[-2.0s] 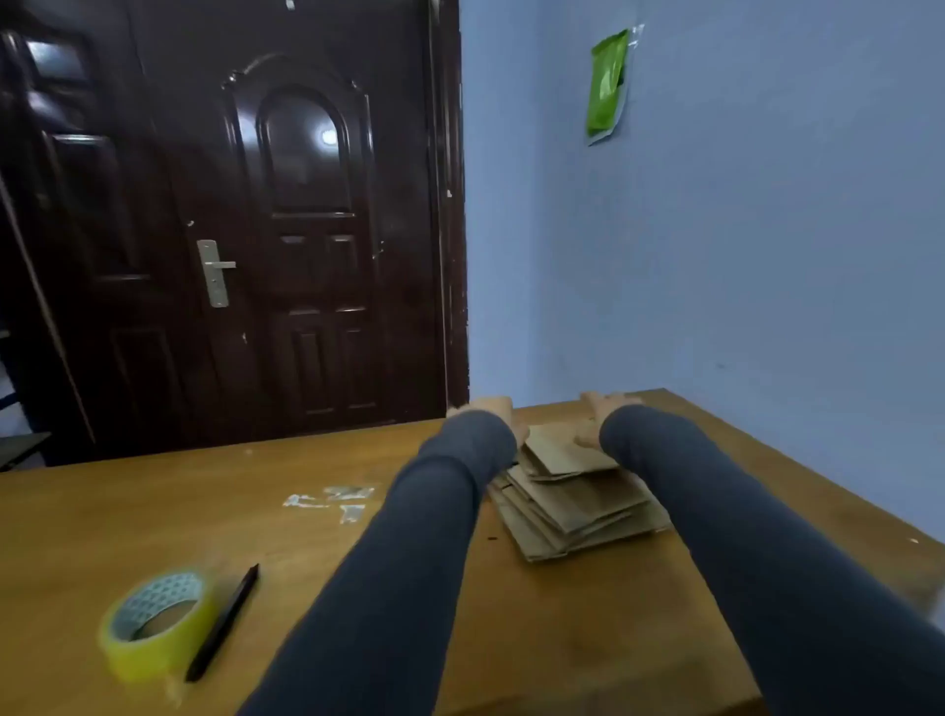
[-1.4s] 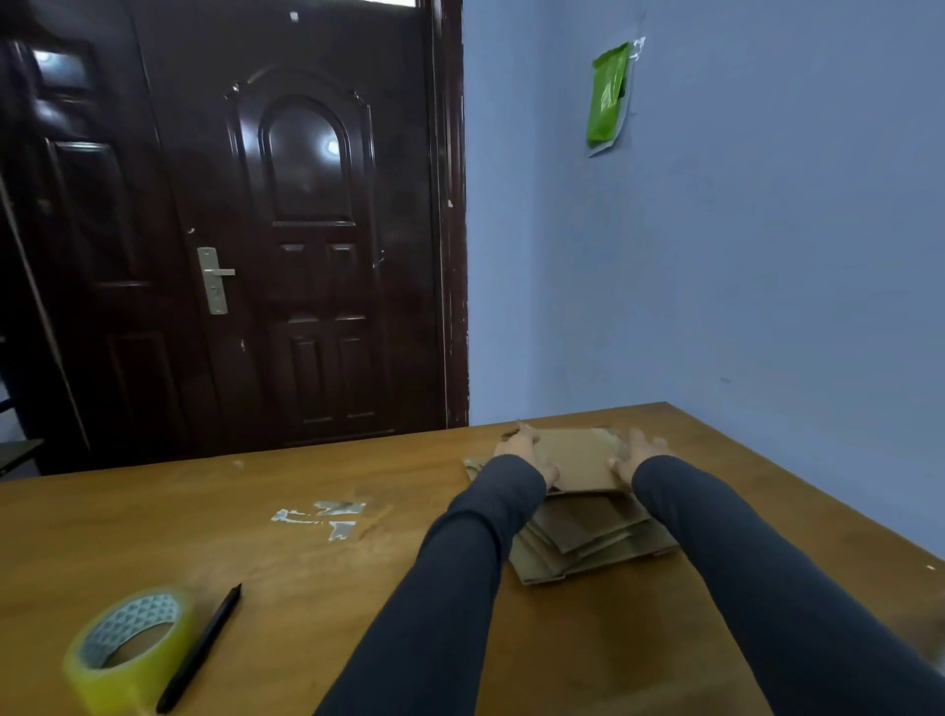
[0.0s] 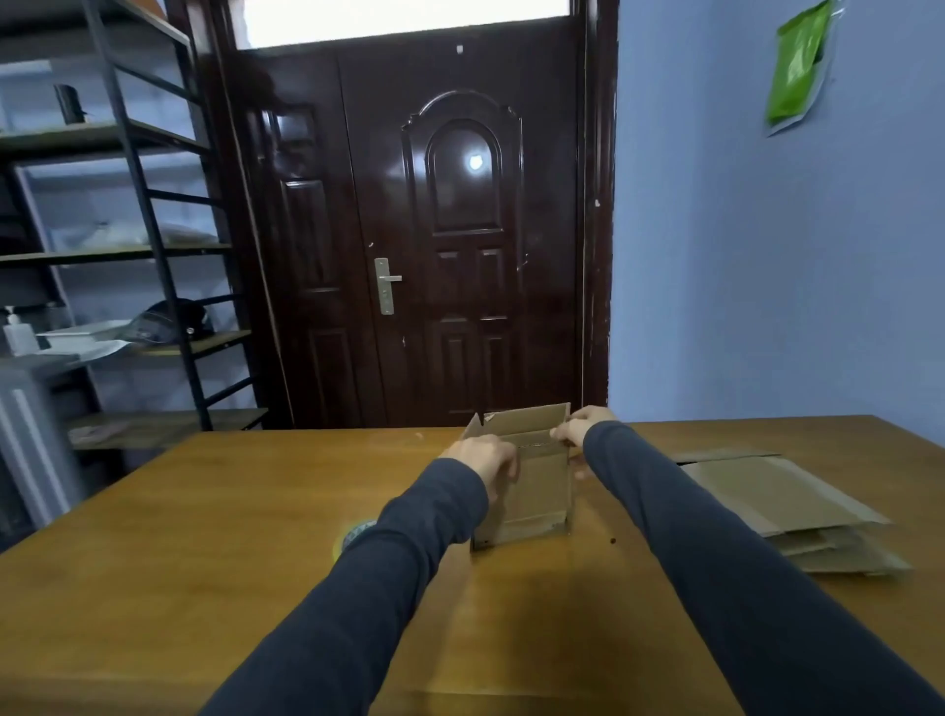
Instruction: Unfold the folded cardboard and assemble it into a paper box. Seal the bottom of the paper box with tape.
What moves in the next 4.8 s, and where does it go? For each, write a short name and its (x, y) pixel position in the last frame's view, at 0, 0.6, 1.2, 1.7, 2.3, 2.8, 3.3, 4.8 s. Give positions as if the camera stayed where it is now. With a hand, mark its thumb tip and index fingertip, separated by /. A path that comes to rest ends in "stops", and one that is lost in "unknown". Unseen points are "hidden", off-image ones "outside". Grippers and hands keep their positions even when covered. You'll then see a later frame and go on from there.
small brown cardboard box: (524, 480) (529, 476) (528, 470) (529, 476) (518, 463) (533, 466) (548, 468) (543, 493)
yellow tape roll: (353, 540) (353, 540) (353, 540) (353, 540) (353, 540) (422, 539) (489, 537) (539, 423)
left hand: (484, 483)/(507, 472) (523, 462)/(503, 419) (519, 430)/(486, 399) (511, 432)/(495, 439) (505, 441)/(499, 444) unknown
right hand: (548, 436)/(563, 423) (549, 419)/(553, 427) (538, 436)/(564, 415) (547, 432)/(540, 423) (505, 484)/(521, 483) unknown

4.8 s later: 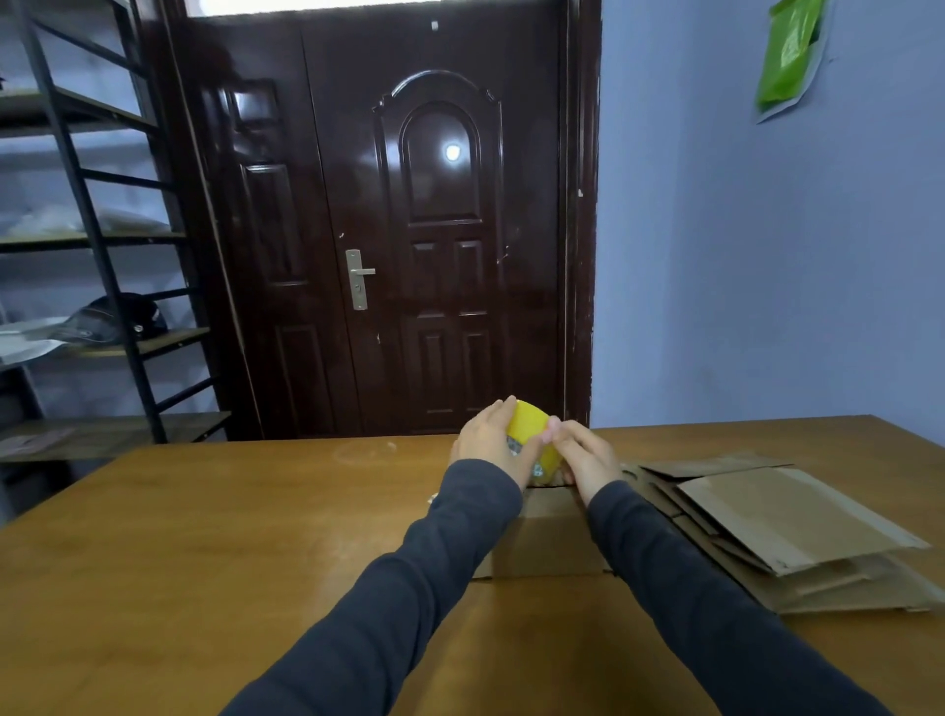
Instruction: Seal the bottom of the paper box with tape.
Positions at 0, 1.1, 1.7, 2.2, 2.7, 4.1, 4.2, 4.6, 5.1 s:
yellow tape roll: (532, 440) (489, 433) (494, 434) (528, 417) (546, 427) (529, 411) (525, 418) (557, 428) (567, 430)
left hand: (552, 432)/(509, 389) (440, 410)/(471, 439) (451, 433)/(453, 439) (460, 427)/(467, 426) (481, 451)/(489, 441) (487, 418)/(483, 417) (486, 435)/(482, 434) (460, 443)/(461, 453) (448, 481)/(455, 497)
right hand: (554, 419)/(543, 451) (517, 454)/(523, 422) (520, 456)/(528, 418) (556, 434)/(548, 414) (573, 412)/(583, 390) (543, 421)/(539, 430) (527, 431)/(529, 438) (571, 441)/(568, 434) (581, 412)/(584, 418)

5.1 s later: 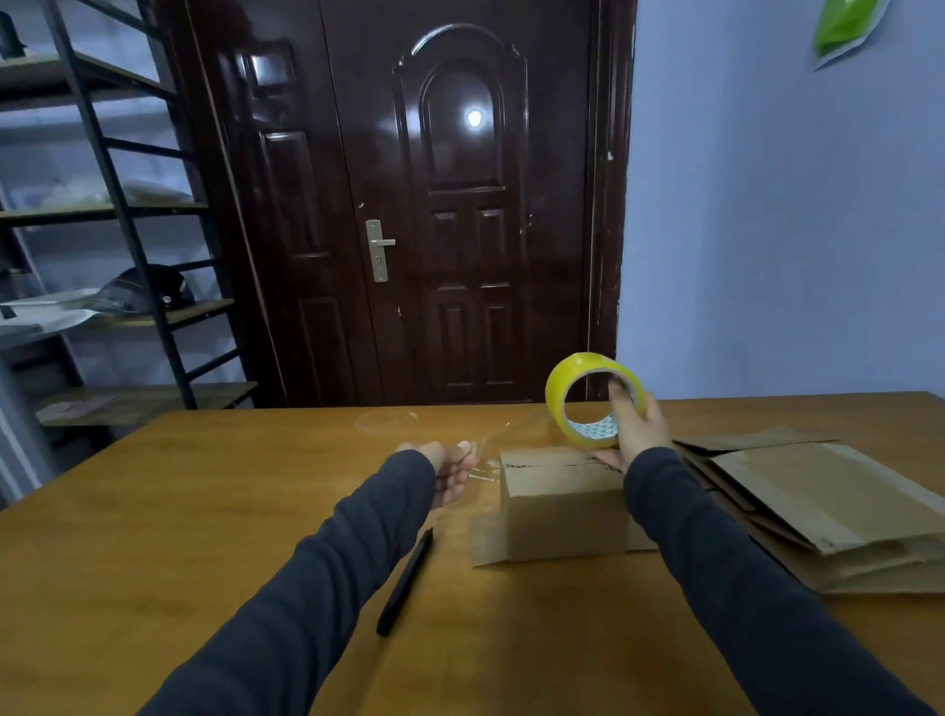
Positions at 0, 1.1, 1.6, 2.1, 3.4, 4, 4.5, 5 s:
small brown cardboard box: (563, 506) (563, 506) (556, 503) (559, 501) (567, 502) (572, 504) (594, 518) (593, 520)
yellow tape roll: (595, 400) (604, 412) (597, 413) (602, 409) (673, 435) (663, 463) (660, 472) (668, 481)
left hand: (470, 449)/(478, 466) (470, 490)/(482, 469) (572, 489)/(497, 417) (549, 511)/(519, 446) (553, 517)/(524, 452) (557, 519)/(520, 454) (601, 444)/(565, 439) (604, 446)/(569, 445)
right hand: (611, 381)/(614, 387) (619, 393)/(615, 396) (611, 392)/(607, 396) (609, 400)/(607, 385) (705, 421)/(678, 393) (686, 452)/(670, 426) (682, 467)/(663, 440) (683, 481)/(674, 444)

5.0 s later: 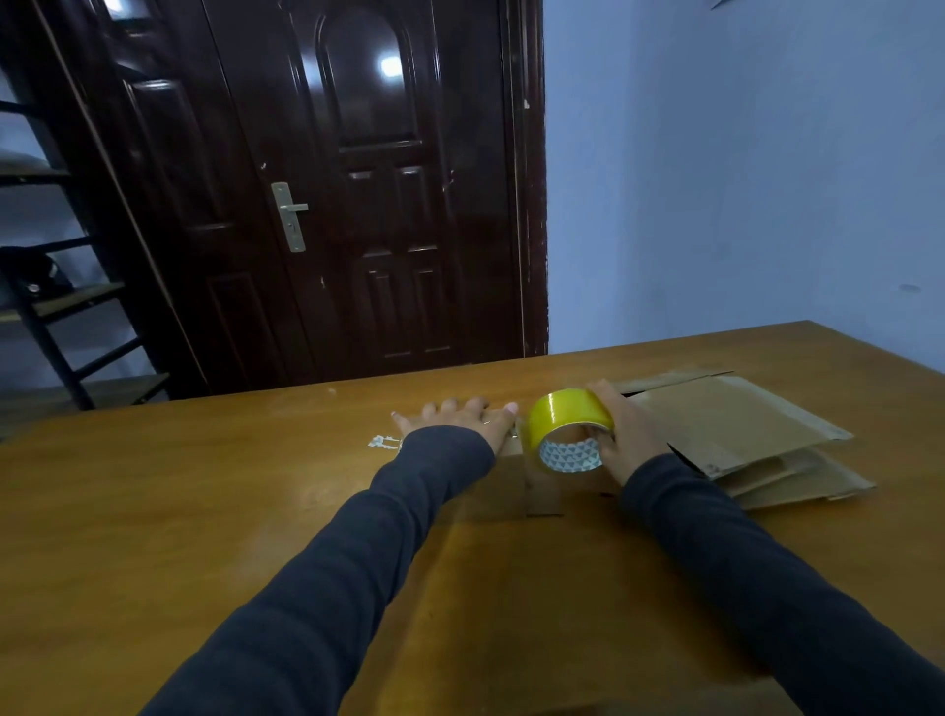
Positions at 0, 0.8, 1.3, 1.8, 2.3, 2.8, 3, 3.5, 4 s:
small brown cardboard box: (495, 480) (496, 481) (495, 481) (495, 480) (494, 480) (418, 447) (415, 458) stops
yellow tape roll: (569, 431) (566, 453) stops
black pen-shaped cutter: (297, 544) (297, 544) (406, 506) (522, 465) (644, 422) (583, 419) (583, 418) (562, 413) (576, 400)
right hand: (591, 428)/(581, 393) (609, 483)/(616, 424) unknown

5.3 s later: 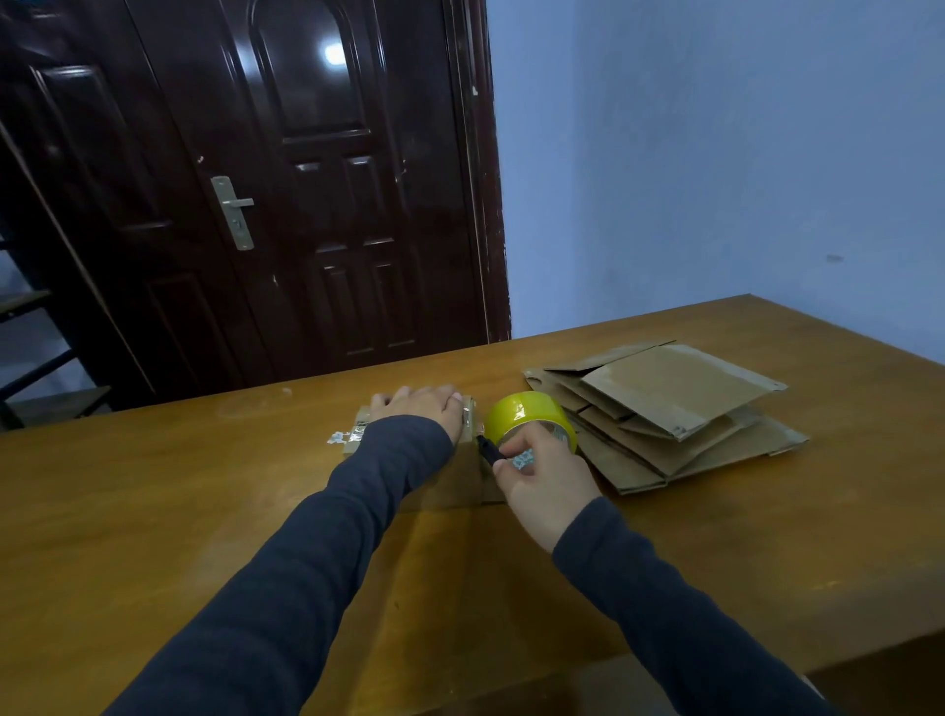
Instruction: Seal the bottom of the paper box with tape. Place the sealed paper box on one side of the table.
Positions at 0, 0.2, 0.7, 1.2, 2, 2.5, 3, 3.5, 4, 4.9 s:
small brown cardboard box: (447, 472) (448, 475) (447, 470) (444, 468) (407, 451) (399, 443) (364, 400) (371, 443) (348, 446) (316, 374)
yellow tape roll: (529, 428) (529, 428) (517, 432) (555, 432) (510, 448) stops
black pen-shaped cutter: (495, 455) (498, 461) (545, 390) (599, 401) (549, 533) (563, 542) stops
left hand: (451, 385)/(453, 402) (452, 385)/(453, 397) (451, 385)/(453, 396) (445, 386)/(450, 401) (296, 413)/(326, 398) (313, 428)/(339, 438) (255, 346)/(287, 364) (270, 382)/(304, 413) (275, 419)/(287, 432) (267, 357)/(279, 366)
right hand: (497, 453)/(500, 445) (507, 462)/(507, 454) (517, 417)/(529, 369) (578, 430)/(589, 404) (509, 542)/(518, 520) (462, 408)/(458, 428) (435, 324)/(435, 348) (416, 375)/(434, 392) (379, 393)/(402, 413) (358, 324)/(369, 351)

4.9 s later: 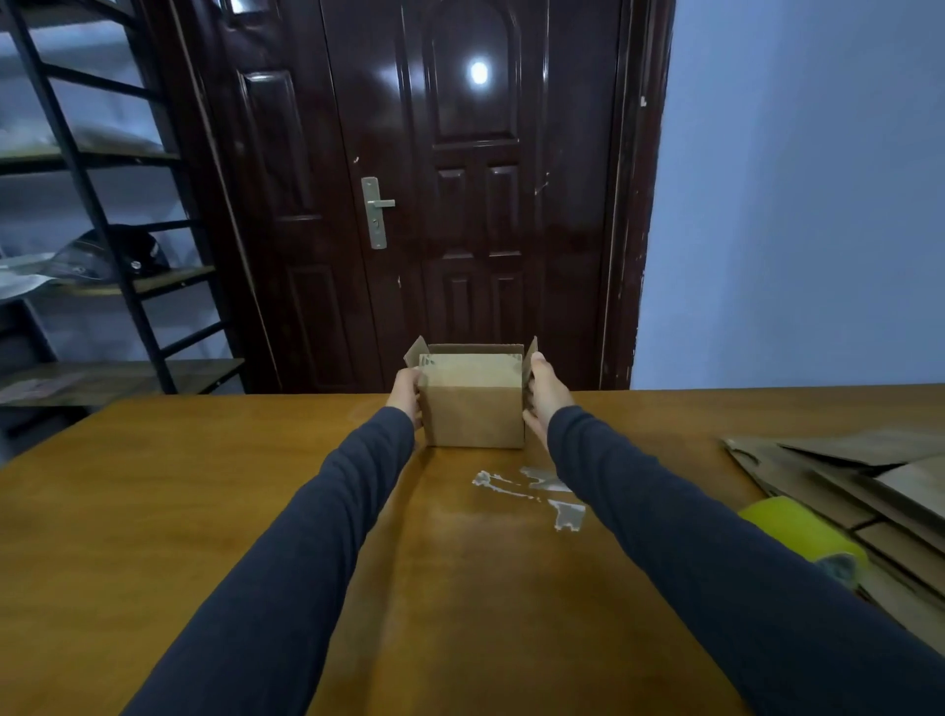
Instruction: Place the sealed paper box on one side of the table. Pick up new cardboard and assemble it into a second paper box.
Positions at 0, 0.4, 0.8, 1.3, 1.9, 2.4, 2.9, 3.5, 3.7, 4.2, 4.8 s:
small brown cardboard box: (472, 399) (490, 388) stops
brown cardboard box with old tape strip: (918, 487) (918, 487) (918, 487) (918, 487) (923, 491) (935, 379) (657, 259) (502, 444) (513, 484) (537, 481) (538, 483)
left hand: (424, 370)/(428, 380) (432, 324)/(407, 345) (567, 260)/(539, 255) outside/(887, 346) outside/(939, 495) outside (673, 185)/(779, 157) (418, 390)/(482, 420) (483, 441)/(522, 467) (492, 443)/(486, 417) (490, 473)/(480, 482)
right hand: (529, 347)/(525, 378) (564, 326)/(579, 340) (679, 295)/(691, 255) outside outside outside (901, 269)/(917, 245) (623, 316)/(642, 353) (617, 422)/(611, 422) (637, 364)/(621, 377) (630, 404)/(594, 360)

